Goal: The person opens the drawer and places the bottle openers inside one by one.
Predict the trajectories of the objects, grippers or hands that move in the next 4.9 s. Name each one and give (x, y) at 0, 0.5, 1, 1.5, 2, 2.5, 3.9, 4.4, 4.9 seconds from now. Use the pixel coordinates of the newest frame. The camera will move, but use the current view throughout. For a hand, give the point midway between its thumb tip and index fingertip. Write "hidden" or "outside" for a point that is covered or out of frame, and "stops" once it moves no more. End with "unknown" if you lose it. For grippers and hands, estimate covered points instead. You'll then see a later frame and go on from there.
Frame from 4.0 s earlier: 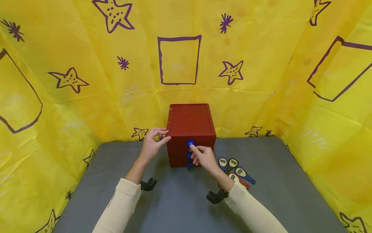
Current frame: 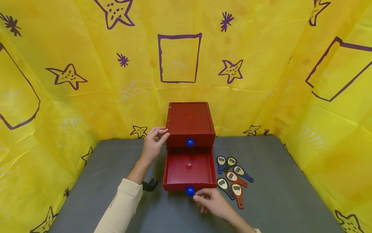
blue bottle opener: (243, 173) (243, 173) (243, 173) (241, 173) (242, 173) (244, 170) (242, 149) (235, 143) (218, 144)
right hand: (191, 201) (220, 196) (248, 177) (249, 182) (249, 183) (250, 180) (247, 160) (239, 155) (223, 156)

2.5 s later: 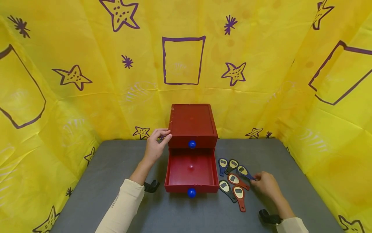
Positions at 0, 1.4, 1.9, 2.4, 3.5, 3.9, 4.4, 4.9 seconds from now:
blue bottle opener: (246, 173) (245, 151) (237, 145) (220, 146) (185, 163) (181, 165) (179, 172) (178, 172)
right hand: (252, 183) (250, 162) (242, 157) (225, 158) (189, 172) (185, 175) (179, 177) (192, 164)

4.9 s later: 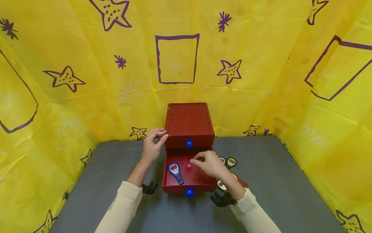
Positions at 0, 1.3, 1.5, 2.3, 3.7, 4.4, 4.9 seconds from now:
black bottle opener: (230, 163) (228, 164) (228, 164) (227, 161) (223, 159) (225, 151) (228, 142)
right hand: (189, 164) (227, 168) (227, 169) (226, 168) (227, 169) (228, 160) (231, 152)

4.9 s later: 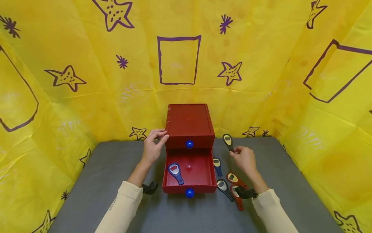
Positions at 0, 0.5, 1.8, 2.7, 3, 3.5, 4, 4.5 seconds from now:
black bottle opener: (228, 143) (228, 138) (203, 149) (190, 164) (188, 167) stops
right hand: (231, 153) (231, 149) (208, 162) (195, 175) (191, 176) (196, 168) (216, 166) (231, 176)

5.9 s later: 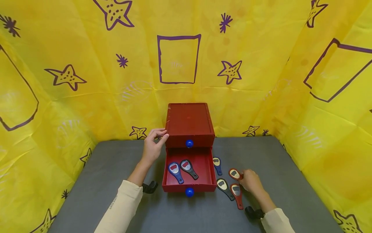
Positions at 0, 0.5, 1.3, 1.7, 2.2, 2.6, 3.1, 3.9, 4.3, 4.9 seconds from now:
red bottle opener: (237, 175) (237, 175) (235, 170) (234, 163) (224, 160) (212, 159) (197, 161) (196, 158) (197, 160) (200, 158)
right hand: (241, 183) (239, 182) (237, 176) (235, 170) (226, 166) (213, 165) (198, 167) (196, 164) (193, 164) (193, 165)

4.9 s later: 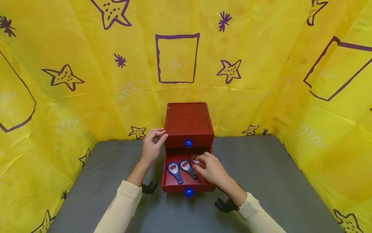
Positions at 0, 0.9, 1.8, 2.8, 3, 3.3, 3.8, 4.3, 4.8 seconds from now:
red drawer with blue knob: (188, 172) (188, 172) (188, 172) (189, 166) (189, 163) (189, 159) (188, 154) stops
right hand: (192, 166) (192, 186) (187, 202) (185, 188) (186, 180) (185, 170) (185, 159) (187, 162) (184, 169)

